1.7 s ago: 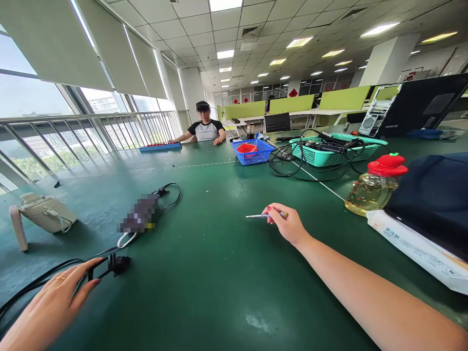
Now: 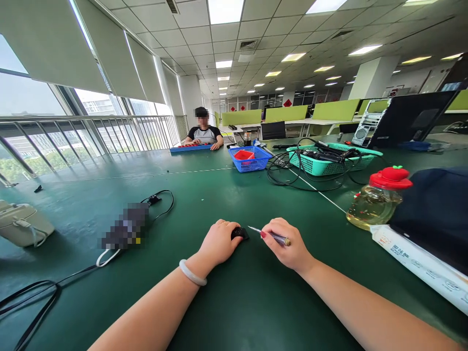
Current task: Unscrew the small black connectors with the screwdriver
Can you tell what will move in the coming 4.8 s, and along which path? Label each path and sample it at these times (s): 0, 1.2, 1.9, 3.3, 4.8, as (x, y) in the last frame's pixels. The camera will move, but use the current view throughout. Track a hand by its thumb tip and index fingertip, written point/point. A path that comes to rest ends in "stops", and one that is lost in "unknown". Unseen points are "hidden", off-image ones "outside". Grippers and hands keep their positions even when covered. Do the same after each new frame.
slim silver screwdriver: (270, 235) (259, 254) (254, 261) (258, 251) (408, 230)
right hand: (262, 232)/(264, 241) (251, 251)/(253, 259) (248, 262)/(250, 265) (250, 247)/(251, 254) (369, 249)/(372, 234)

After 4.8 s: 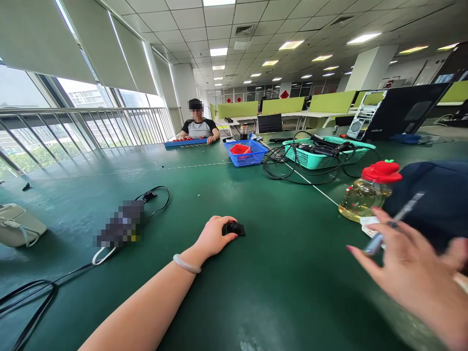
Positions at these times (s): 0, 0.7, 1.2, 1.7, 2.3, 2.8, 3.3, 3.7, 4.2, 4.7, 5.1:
slim silver screwdriver: (395, 222) (245, 259) (247, 258) (247, 251) (263, 220) (264, 226) (256, 232) (258, 221) (261, 232) (253, 236) (261, 223)
right hand: (359, 241)/(362, 226) (239, 268)/(235, 260) (246, 264)/(248, 266) (245, 256)/(245, 258) (261, 216)/(257, 225) (260, 216)/(260, 233) (251, 225)/(252, 240) (256, 214)/(252, 227) (258, 226)/(254, 239) (248, 233)/(247, 243) (260, 214)/(257, 226)

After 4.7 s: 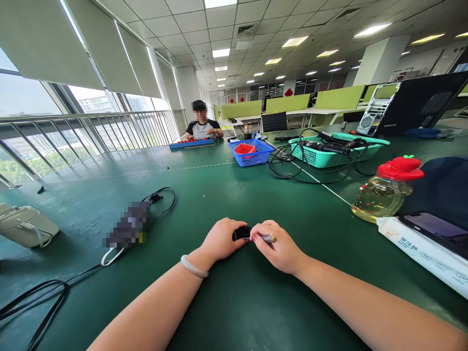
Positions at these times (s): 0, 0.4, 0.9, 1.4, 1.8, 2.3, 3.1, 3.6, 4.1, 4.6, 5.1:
slim silver screwdriver: (261, 238) (269, 224) (272, 222) (269, 225) (273, 223) (276, 216) (275, 217) (282, 214) stops
small black connector housing: (241, 233) (241, 232) (243, 229) (243, 229) (245, 231) (245, 233) (242, 231) (248, 241) (182, 267) (95, 303) (95, 303)
black connector insert with metal terminals: (263, 234) (263, 234) (263, 234) (263, 234) (263, 234) (263, 234) (254, 234) (255, 240) (180, 254) (88, 271) (69, 299)
left hand: (247, 240)/(249, 226) (245, 238)/(246, 223) (244, 233)/(248, 222) (246, 234)/(251, 224) (246, 234)/(253, 226) (238, 225)/(250, 219) (244, 231)/(246, 219) (256, 248)/(258, 233) (239, 277)/(244, 271) (93, 277)/(95, 264) (65, 304)/(78, 280)
right hand: (256, 234)/(255, 245) (268, 214)/(265, 227) (270, 214)/(266, 225) (264, 217)/(262, 230) (271, 213)/(267, 226) (278, 204)/(271, 217) (274, 201)/(273, 216) (284, 197)/(282, 210) (282, 199)/(280, 213) stops

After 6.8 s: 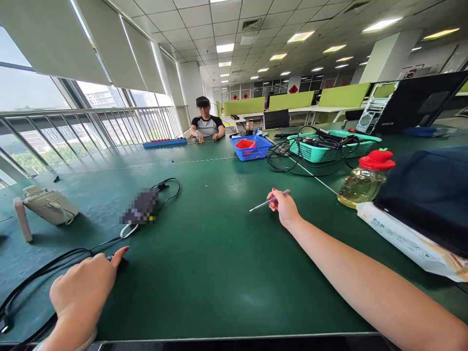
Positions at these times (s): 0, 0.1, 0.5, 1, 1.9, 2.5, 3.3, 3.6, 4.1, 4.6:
slim silver screwdriver: (269, 201) (269, 201) (270, 201) (270, 200) (270, 200) (270, 200) (272, 199) (275, 200) (259, 217) (252, 229)
small black connector housing: (118, 262) (118, 262) (118, 262) (118, 262) (118, 262) (117, 258) (209, 223) (243, 213) stops
right hand: (270, 186)/(270, 199) (270, 186)/(270, 199) (270, 187)/(269, 200) (270, 187)/(269, 199) (270, 188)/(269, 199) (271, 188)/(270, 199) (273, 187)/(271, 197) (276, 189)/(276, 199) (256, 215)/(255, 222) (249, 229)/(249, 234)

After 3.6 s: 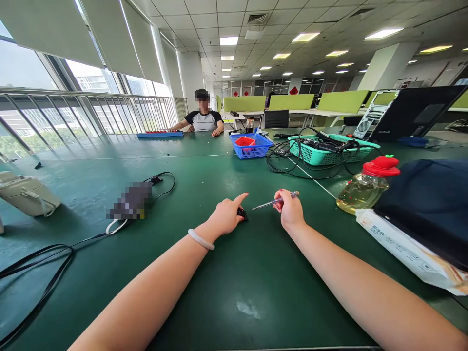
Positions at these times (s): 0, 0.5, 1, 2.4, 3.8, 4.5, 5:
slim silver screwdriver: (276, 201) (260, 219) (251, 231) (250, 233) (252, 231) (254, 229) (265, 205)
left hand: (242, 217)/(247, 193) (241, 219)/(241, 210) stops
right hand: (277, 190)/(277, 200) (257, 217)/(255, 224) (248, 231)/(248, 236) (246, 233)/(249, 237) (247, 230)/(249, 235) (249, 226)/(249, 232) (265, 198)/(263, 206)

